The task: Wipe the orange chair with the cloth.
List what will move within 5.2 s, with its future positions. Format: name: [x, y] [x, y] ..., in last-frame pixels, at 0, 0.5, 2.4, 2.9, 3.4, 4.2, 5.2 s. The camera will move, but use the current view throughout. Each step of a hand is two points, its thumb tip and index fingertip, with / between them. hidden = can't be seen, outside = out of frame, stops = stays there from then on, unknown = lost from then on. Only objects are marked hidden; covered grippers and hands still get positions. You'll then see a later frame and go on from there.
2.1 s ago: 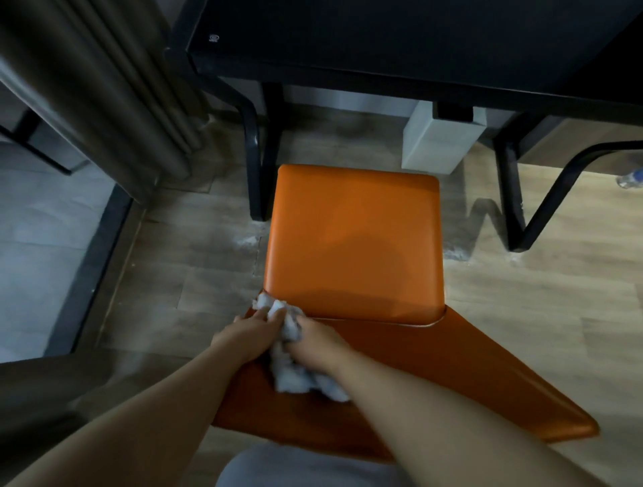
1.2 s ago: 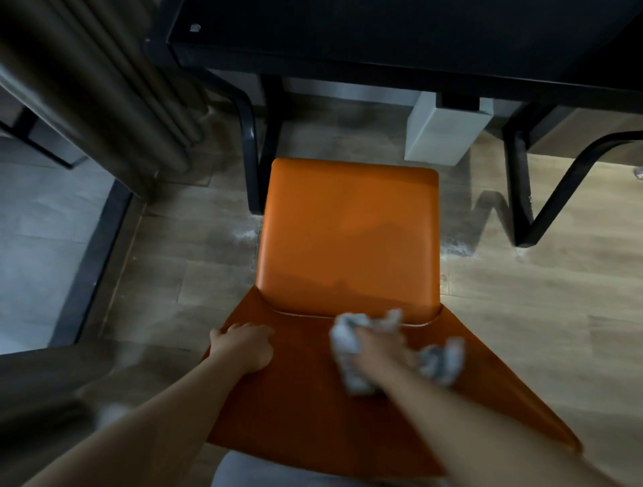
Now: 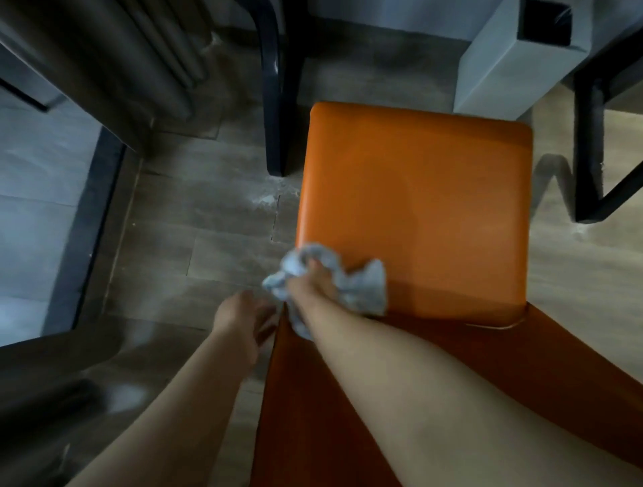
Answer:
light blue cloth: [402, 311] [382, 292] [512, 393] outside outside [530, 435] [330, 458]

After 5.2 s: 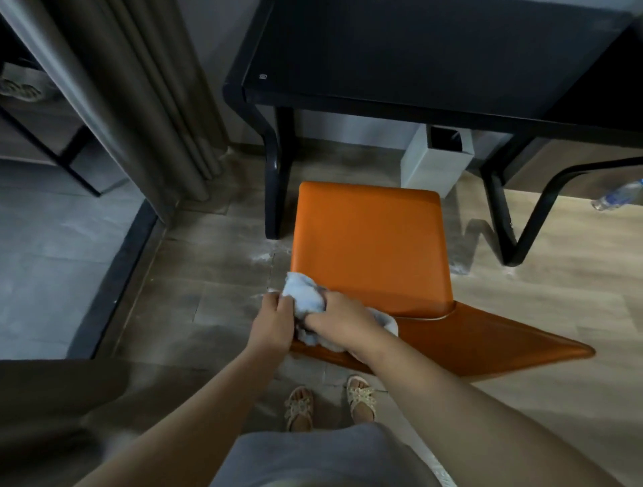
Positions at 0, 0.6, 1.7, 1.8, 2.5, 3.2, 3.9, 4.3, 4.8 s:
light blue cloth: [316, 311] [353, 319] [513, 337] [480, 326] [484, 283] [313, 274] [313, 281] [313, 283] [312, 288]
left hand: [284, 294]/[291, 294] [311, 285]/[318, 299] [403, 346]/[396, 353] [407, 345]/[403, 344] [396, 320]/[401, 322] [264, 298]/[269, 298] [246, 306]/[250, 302] [253, 306]/[259, 302] [266, 309]/[271, 307]
right hand: [305, 320]/[302, 305] [349, 329]/[353, 337] [448, 346]/[443, 329] [460, 345]/[453, 317] [484, 273]/[482, 270] [286, 304]/[294, 311] [275, 290]/[277, 283] [276, 289]/[279, 282] [275, 293]/[278, 293]

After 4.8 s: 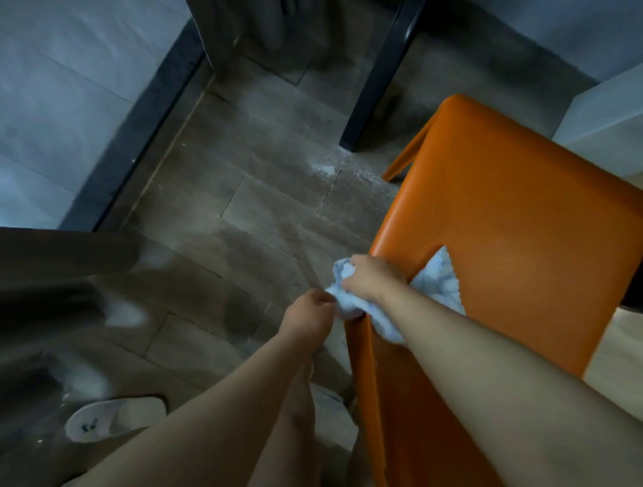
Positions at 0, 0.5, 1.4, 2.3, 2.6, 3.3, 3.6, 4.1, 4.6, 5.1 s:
light blue cloth: [402, 296] [411, 344] [414, 482] outside outside outside outside outside outside outside
left hand: [327, 307]/[333, 301] [318, 310]/[325, 300] [314, 342]/[324, 327] outside/[370, 465] outside outside outside outside outside outside
right hand: [344, 277]/[346, 273] [365, 332]/[376, 319] [328, 463]/[353, 462] outside outside outside outside outside outside outside

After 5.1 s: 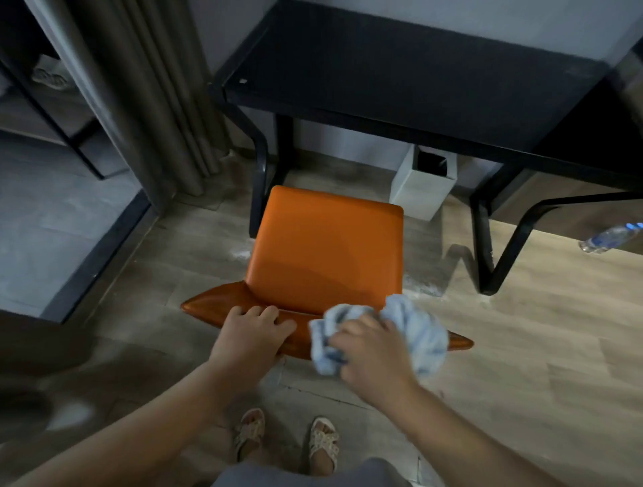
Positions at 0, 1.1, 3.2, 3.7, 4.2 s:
light blue cloth: [382, 334] [412, 333] [360, 256] [396, 274] [442, 298]
left hand: [285, 340]/[292, 319] [330, 353]/[324, 326] [337, 293]/[330, 296] [358, 299]/[352, 304] [385, 276]/[385, 277]
right hand: [339, 371]/[336, 358] [438, 364]/[422, 346] [381, 292]/[387, 277] unknown

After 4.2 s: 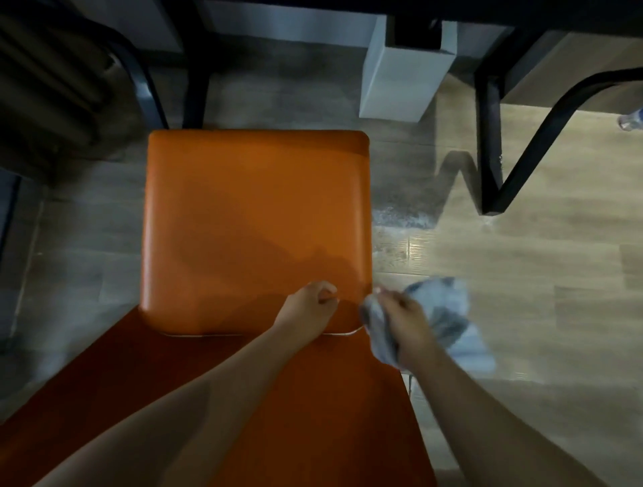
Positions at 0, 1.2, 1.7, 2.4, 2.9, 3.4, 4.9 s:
light blue cloth: [427, 323] [387, 336] [385, 332] [349, 214] [395, 299] [404, 373] [424, 434]
left hand: [335, 292]/[338, 285] [304, 337]/[301, 330] [305, 337]/[303, 331] [291, 297]/[294, 297] [301, 299]/[304, 300] [323, 350]/[320, 341] [315, 410]/[311, 405]
right hand: [383, 277]/[369, 297] [375, 324]/[381, 338] [375, 324]/[375, 328] [312, 224]/[306, 213] [389, 282]/[389, 284] [382, 352]/[377, 361] [398, 401]/[406, 419]

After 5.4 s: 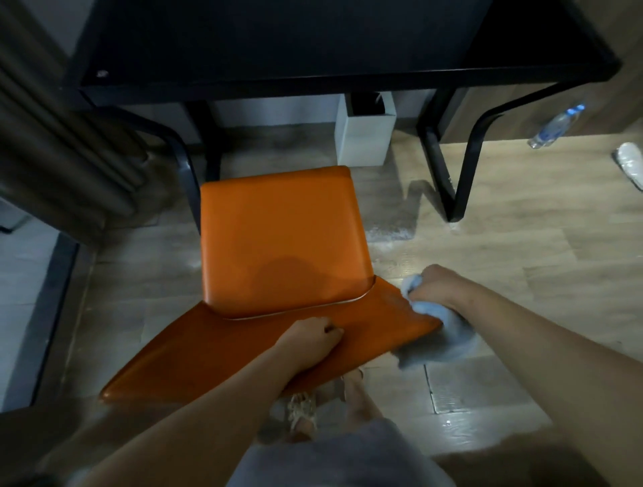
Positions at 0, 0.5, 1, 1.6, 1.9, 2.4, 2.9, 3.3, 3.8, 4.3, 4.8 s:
light blue cloth: [437, 326] [366, 320] [389, 329] [353, 348] [314, 356] [262, 378] [470, 352] [323, 399] [345, 408] [331, 391] [339, 348]
orange chair: [286, 289] [286, 289] [286, 289] [286, 289] [286, 289] [286, 289] [286, 289] [286, 289] [286, 289] [293, 286] [289, 271]
left hand: [341, 326]/[334, 334] [288, 346]/[280, 363] [262, 342]/[262, 347] [166, 362]/[170, 339] [140, 357]/[160, 343] [135, 368]/[153, 347] [214, 366]/[233, 348] [214, 386]/[205, 368] [223, 356]/[190, 362] [230, 360]/[198, 344] [221, 310]/[178, 313]
right hand: [416, 303]/[411, 304] [356, 329]/[365, 311] [404, 357]/[396, 325] [354, 366]/[356, 356] [271, 408]/[253, 384] [260, 410]/[262, 389] [469, 351]/[475, 349] [380, 353]/[369, 356] [347, 318]/[336, 333] [344, 332]/[348, 318] [341, 280]/[350, 283]

